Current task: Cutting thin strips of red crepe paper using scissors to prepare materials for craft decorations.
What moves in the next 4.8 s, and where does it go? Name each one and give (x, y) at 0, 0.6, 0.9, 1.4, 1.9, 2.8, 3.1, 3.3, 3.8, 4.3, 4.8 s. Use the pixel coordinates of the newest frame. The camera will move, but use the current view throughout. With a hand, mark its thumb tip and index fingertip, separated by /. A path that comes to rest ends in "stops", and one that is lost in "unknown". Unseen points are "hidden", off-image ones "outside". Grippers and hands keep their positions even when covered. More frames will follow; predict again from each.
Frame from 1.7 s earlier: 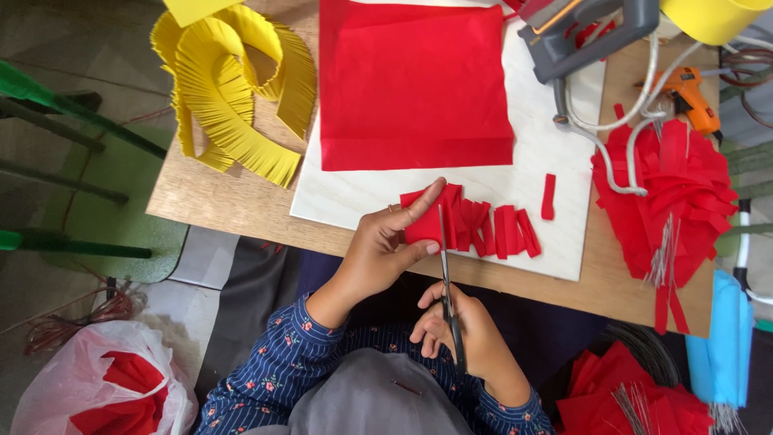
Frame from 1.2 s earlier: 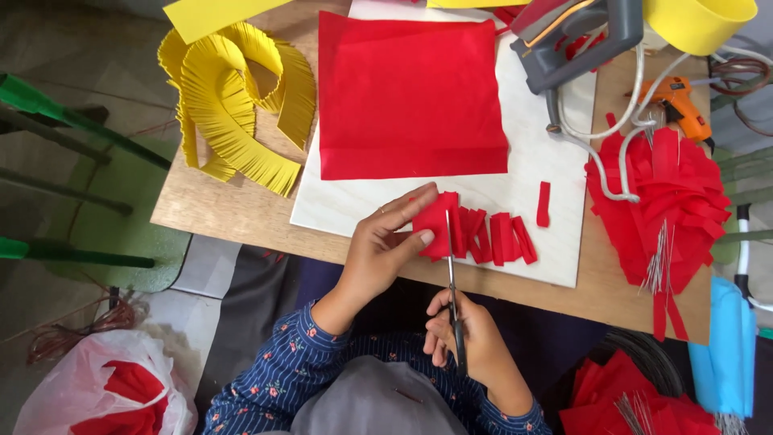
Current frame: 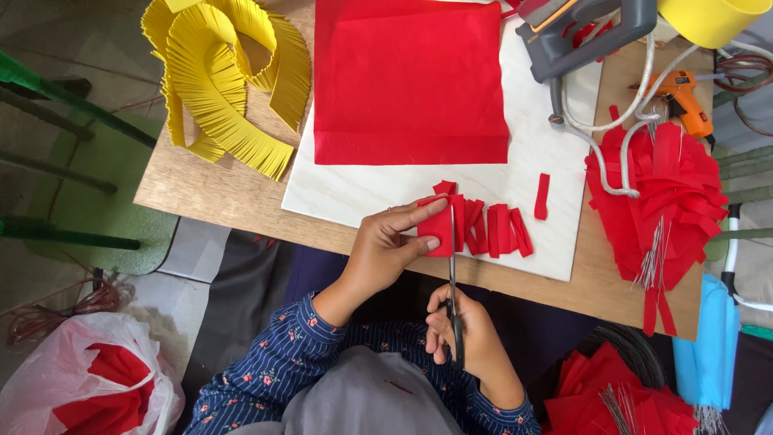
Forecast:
black-handled scissors: (453, 285) (456, 281) (456, 276) (450, 274) (456, 272) (547, 238) (568, 264) (563, 271) (546, 249) (546, 254) (434, 341)
small folded red paper piece: (436, 228) (439, 232) (440, 231) (434, 226) (441, 239) (453, 282) (461, 282) (459, 292) (449, 294) (441, 296) (408, 267)
left hand: (439, 243)/(444, 202) (440, 248)/(444, 206) (442, 247)/(446, 204) (438, 241)/(442, 200) (442, 255)/(448, 213) (453, 301)/(454, 215) (458, 298)/(443, 278) (455, 304)/(460, 293) (440, 314)/(461, 301) (434, 311)/(444, 291) (410, 288)/(409, 258)
right hand: (425, 313)/(430, 314) (430, 309)/(432, 310) (427, 304)/(432, 308) (426, 301)/(424, 301) (429, 296)/(429, 302) (469, 267)/(504, 257) (478, 272)/(519, 276) (472, 279)/(513, 282) (471, 267)/(507, 262) (467, 271)/(499, 265) (407, 386)/(406, 349)

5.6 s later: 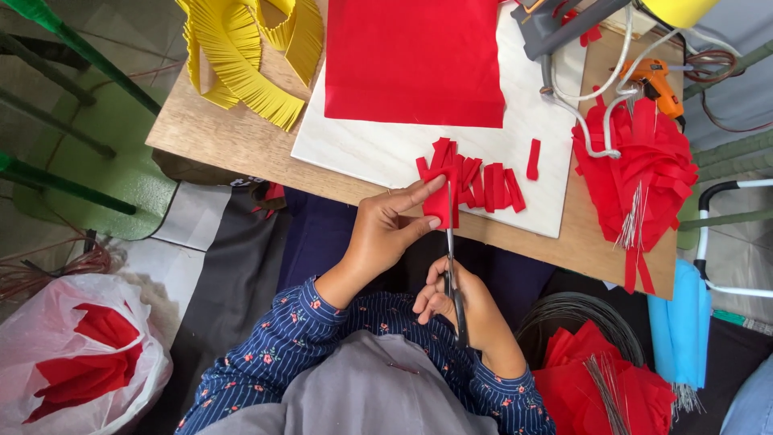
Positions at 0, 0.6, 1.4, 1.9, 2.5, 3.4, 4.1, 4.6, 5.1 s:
black-handled scissors: (452, 265) (452, 264) (453, 259) (449, 258) (448, 244) (451, 211) (441, 248) (442, 241) (445, 237)
small folded red paper piece: (441, 201) (441, 201) (442, 198) (441, 197) (440, 192) (445, 164) (422, 151) (427, 160) (433, 168)
left hand: (442, 222)/(440, 176) (442, 222)/(439, 175) (444, 218)/(442, 174) (436, 198)/(434, 175) (437, 194)/(435, 168) (439, 170)/(440, 145) (424, 176)/(413, 130) (434, 192)/(426, 133) (437, 196)/(435, 138)
right hand: (427, 298)/(427, 282) (425, 291)/(428, 282) (427, 286)/(434, 288) (423, 285)/(432, 289) (423, 270)/(429, 274) (427, 220)/(427, 232) (419, 276)/(417, 261) (416, 267)/(418, 257) (420, 266)/(421, 260)

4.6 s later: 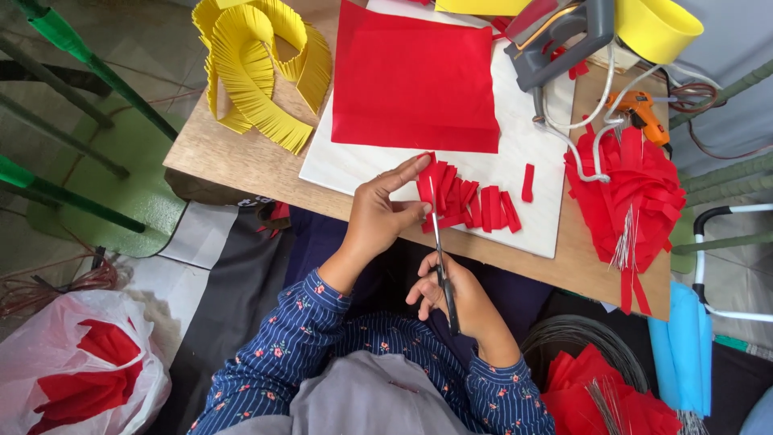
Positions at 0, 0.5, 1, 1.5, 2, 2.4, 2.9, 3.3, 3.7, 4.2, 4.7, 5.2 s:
black-handled scissors: (441, 259) (444, 255) (447, 253) (447, 250) (448, 246) (448, 248) (446, 251) (443, 244) (446, 239) (444, 234) (507, 257) (510, 323)
small folded red paper piece: (426, 181) (432, 188) (436, 189) (438, 187) (440, 189) (440, 195) (439, 201) (437, 195) (439, 202) (438, 199) (403, 299) hidden
left hand: (433, 211)/(425, 156) (436, 215)/(434, 161) (440, 215)/(438, 160) (441, 212)/(439, 158) (444, 216)/(440, 156) (435, 188)/(432, 173) (438, 195)/(437, 195) (434, 189)/(435, 189) (438, 193)/(439, 194) (437, 189)/(438, 190) (407, 293)/(411, 295) (430, 302)/(437, 296)
right hand: (416, 283)/(418, 274) (420, 282)/(422, 277) (422, 277)/(426, 281) (424, 276)/(429, 283) (424, 270)/(430, 279) (424, 272)/(432, 279) (421, 277)/(428, 282) (421, 262)/(425, 274) (426, 252)/(424, 267) (422, 246)/(421, 260) (484, 286)/(472, 277) (481, 316)/(490, 320)

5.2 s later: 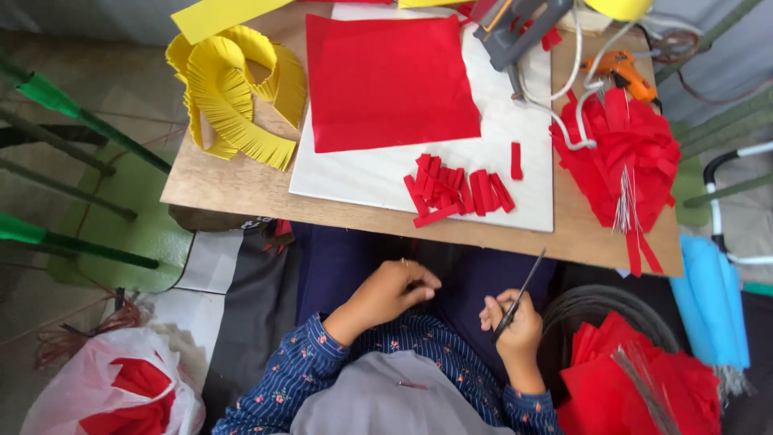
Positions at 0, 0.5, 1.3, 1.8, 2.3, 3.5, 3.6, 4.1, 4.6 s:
black-handled scissors: (517, 302) (514, 299) (438, 277) (418, 265) (489, 283) (543, 202) stops
thin red paper strip: hidden hidden (467, 314) (464, 306) (478, 280) (436, 236) (443, 241) (439, 251) (442, 257)
left hand: (433, 293)/(439, 286) (428, 179)/(434, 174) (455, 319)/(457, 314) (453, 312)/(454, 304) (468, 292)/(467, 286) (445, 251)/(431, 247) (450, 259)/(438, 255) (419, 229)/(420, 225) (406, 230)/(415, 219)
right hand: (489, 300)/(498, 302) (490, 297)/(497, 293) (446, 309)/(437, 304) (432, 338)/(433, 297) (498, 292)/(499, 279) (463, 240)/(458, 214) (448, 244)/(447, 217) (442, 276)/(446, 253) (460, 272)/(459, 266)

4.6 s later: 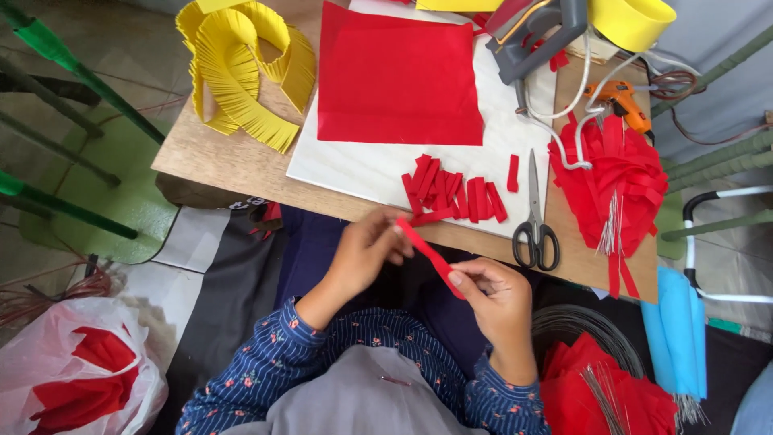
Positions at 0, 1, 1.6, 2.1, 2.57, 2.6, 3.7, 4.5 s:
thin red paper strip: (432, 257) (440, 276) (369, 270) (366, 281) (376, 281) (378, 280) (432, 263) (403, 278)
thin red paper strip: (432, 216) (432, 216) (432, 216) (432, 216) (431, 220) (431, 220) (460, 235) (491, 265)
left hand: (400, 228)/(409, 218) (416, 280)/(429, 274) (368, 225)/(371, 225) (383, 253)/(386, 258) (397, 256)/(398, 258) (397, 257)/(399, 257) (441, 255)/(441, 251) (420, 264)/(414, 266)
right hand: (449, 274)/(449, 268) (471, 274)/(470, 268) (446, 263)/(445, 257) (459, 214)/(456, 212) (447, 223)/(448, 219) (448, 223)/(448, 219) (438, 254)/(452, 248) (537, 260)/(534, 254)

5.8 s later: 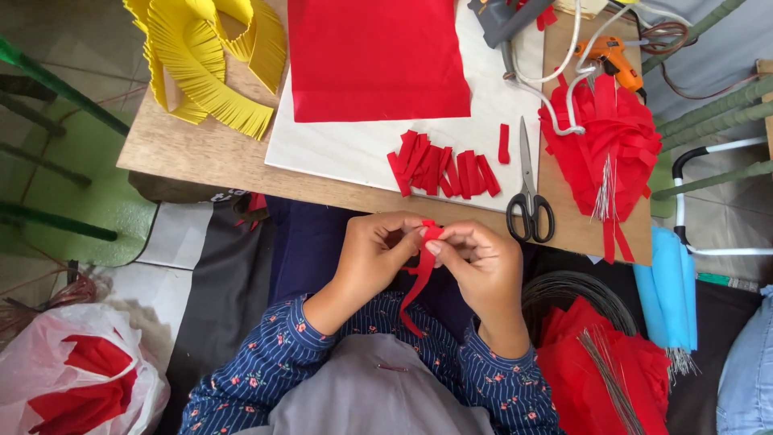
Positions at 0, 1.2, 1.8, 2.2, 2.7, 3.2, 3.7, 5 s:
thin red paper strip: (418, 280) (418, 269) (434, 227) (421, 247) (378, 229) (373, 239) (393, 241) (380, 226)
thin red paper strip: (424, 268) (425, 258) (437, 225) (427, 242) (379, 225) (375, 243) (395, 245) (382, 229)
thin red paper strip: (399, 174) (399, 174) (399, 174) (399, 174) (399, 174) (407, 175) (421, 222) (470, 230)
left hand: (427, 231)/(435, 227) (439, 249)/(442, 240) (430, 228)/(441, 230) (430, 254)/(437, 250) (376, 235)/(391, 249) (373, 212)/(379, 216) (419, 213)/(416, 225) (416, 229)/(411, 225)
right hand: (431, 242)/(436, 235) (437, 225)/(437, 223) (437, 227)/(441, 222) (432, 235)/(432, 236) (415, 203)/(411, 188) (413, 183)/(417, 176) (423, 235)/(432, 232) (498, 241)/(507, 234)

